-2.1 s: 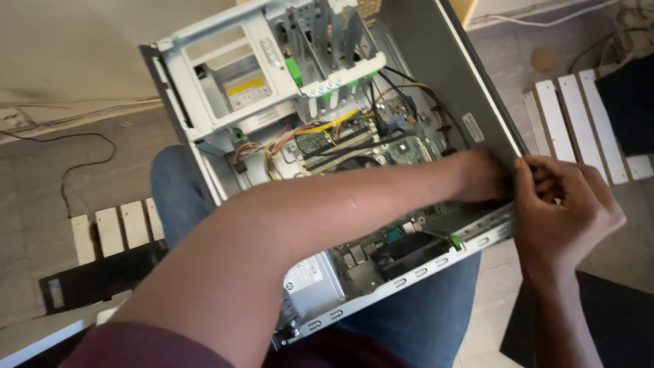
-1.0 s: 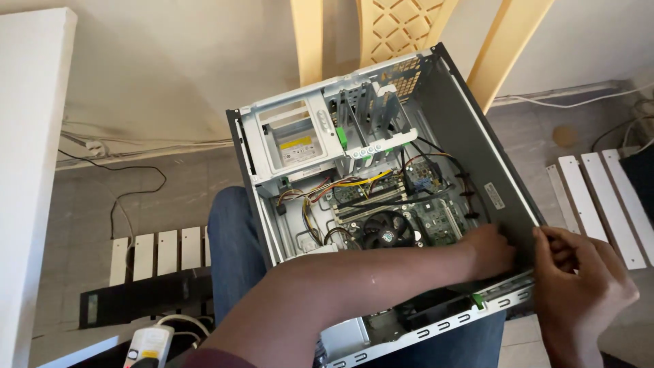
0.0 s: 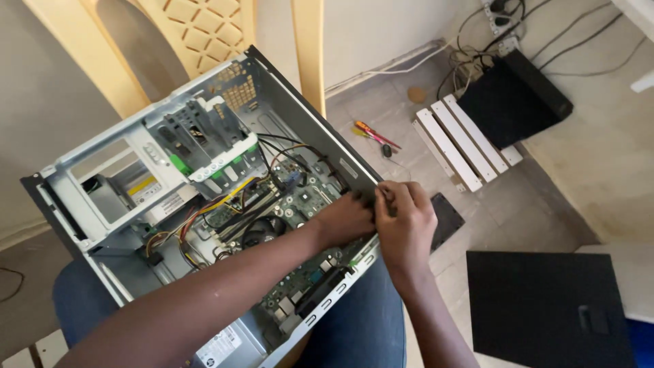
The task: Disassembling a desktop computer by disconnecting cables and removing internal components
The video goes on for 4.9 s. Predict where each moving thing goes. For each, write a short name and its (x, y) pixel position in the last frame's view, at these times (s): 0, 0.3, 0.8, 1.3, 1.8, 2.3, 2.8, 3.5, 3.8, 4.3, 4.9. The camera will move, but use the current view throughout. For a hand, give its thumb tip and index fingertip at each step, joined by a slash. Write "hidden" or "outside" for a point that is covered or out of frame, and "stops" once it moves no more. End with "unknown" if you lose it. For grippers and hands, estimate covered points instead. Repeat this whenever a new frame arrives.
small oval speaker with wire: (386, 150) (386, 150) (386, 150) (386, 150) (386, 150) (386, 150) (386, 150) (389, 145) (400, 137) (405, 135) (289, 140)
left hand: (365, 220)/(361, 226) (361, 217)/(353, 228) (361, 224)/(363, 223) (359, 229)/(354, 235) (364, 227)/(361, 230) (366, 232)/(368, 230) (377, 198)/(383, 202) (369, 159)/(378, 156) (392, 143)/(397, 143) (396, 152)/(396, 137) (294, 190)/(303, 110)
right hand: (379, 192)/(381, 186) (383, 197)/(383, 191) (360, 207)/(359, 202) (366, 222)/(364, 219) (363, 223)/(360, 218) (422, 211)/(425, 206) (371, 199)/(374, 202) (388, 163)/(388, 163) (402, 143)/(400, 136) (486, 92)/(481, 82) (432, 212)/(411, 193)

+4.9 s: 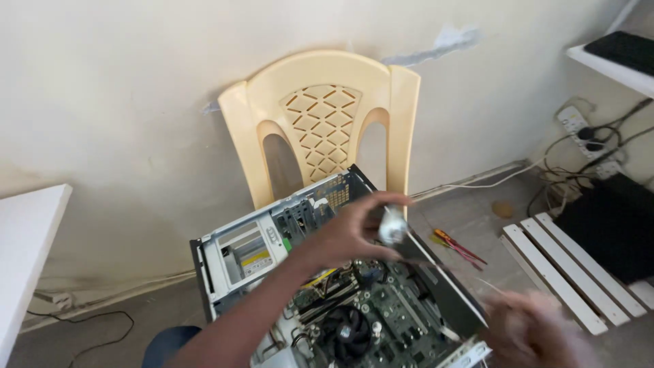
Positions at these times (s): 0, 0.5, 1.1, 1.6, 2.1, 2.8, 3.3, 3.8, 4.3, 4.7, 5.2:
small oval speaker with wire: (391, 226) (333, 279) (335, 331) (209, 285) (155, 263) (199, 241) (300, 162) (326, 163) (339, 181) (337, 191) (341, 192)
left hand: (400, 259)/(411, 203) (347, 313)/(353, 234) outside/(333, 268) (140, 231)/(218, 232) (76, 205)/(175, 181) (211, 240)/(210, 210) (310, 163)/(303, 145) (322, 174)/(315, 149) (335, 184)/(334, 167) (339, 193)/(344, 178) (326, 172)/(328, 171)
right hand: (531, 323)/(505, 298) (375, 300)/(358, 276) (356, 344)/(347, 296) outside/(304, 350) (309, 365)/(312, 357) (390, 340)/(377, 310) (450, 272)/(451, 248) (375, 201)/(365, 199) (349, 184)/(344, 191) (344, 181)/(343, 191) (339, 195)/(346, 191)

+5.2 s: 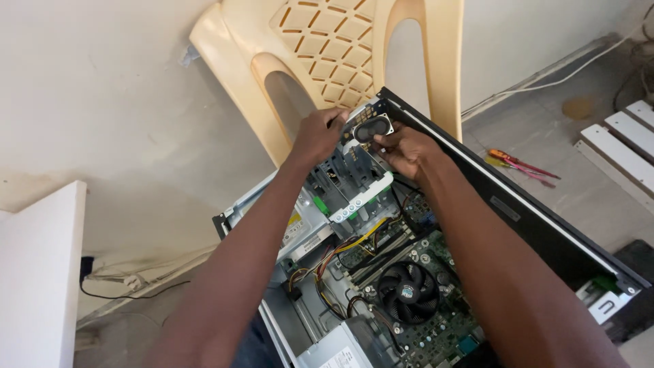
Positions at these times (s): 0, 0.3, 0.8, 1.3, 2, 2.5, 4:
small oval speaker with wire: (372, 129) (376, 131) (375, 139) (370, 123) (368, 116) (362, 121) (430, 132)
left hand: (348, 107)/(351, 105) (347, 115)/(354, 111) (351, 123)/(355, 115) (352, 123)/(357, 114) (355, 124)/(361, 114) (353, 122)/(357, 114) (474, 166)/(478, 166)
right hand: (369, 133)/(378, 126) (377, 116)/(386, 123) (374, 125)/(380, 134) (373, 114)/(379, 122) (374, 106)/(379, 116) (366, 110)/(372, 117) (473, 195)/(462, 187)

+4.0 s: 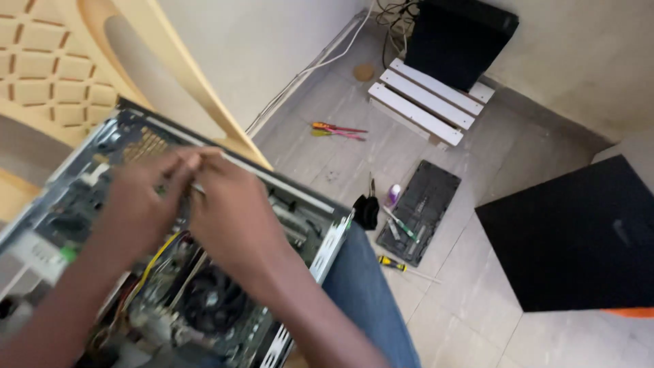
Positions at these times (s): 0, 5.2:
right hand: (202, 188)/(193, 183) (342, 179)/(343, 176)

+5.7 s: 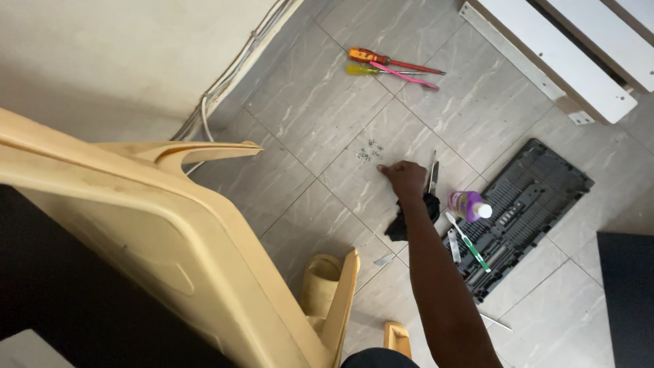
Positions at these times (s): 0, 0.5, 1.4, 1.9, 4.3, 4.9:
small metal screw: (379, 168) (383, 194) outside hidden hidden hidden
right hand: (379, 165)/(391, 172) (391, 189)/(388, 183) outside unknown

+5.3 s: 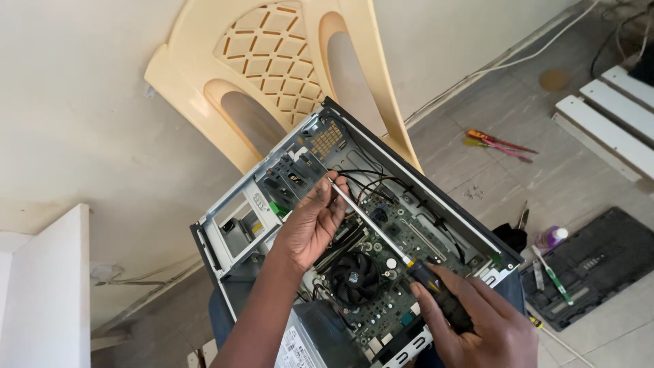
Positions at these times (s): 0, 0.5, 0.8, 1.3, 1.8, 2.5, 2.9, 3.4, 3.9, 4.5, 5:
black and yellow screwdriver: (409, 263) (388, 237) (375, 188) (363, 155) (362, 156) (363, 151) (363, 149) (372, 146) (379, 145) (381, 148) (361, 161)
small metal screw: (330, 180) (328, 164) (333, 129) (322, 121) (324, 123) (318, 117) (321, 113) hidden hidden hidden hidden
left hand: (327, 186)/(333, 177) (324, 164)/(332, 160) (333, 128)/(338, 127) (320, 119)/(326, 116) (322, 121)/(327, 115) (320, 120)/(326, 114) (321, 121)/(327, 121) (319, 118)/(320, 107) (326, 119)/(320, 110) (331, 132)/(323, 112) (329, 132)/(321, 113)
right hand: (417, 285)/(428, 269) (393, 268)/(411, 246) (375, 221)/(387, 192) (369, 179)/(378, 159) (369, 180)/(378, 158) (371, 173)/(378, 152) (370, 171)/(374, 150) (381, 170)/(381, 146) (386, 162)/(390, 141) (389, 167)/(388, 148) (362, 181)/(379, 179)

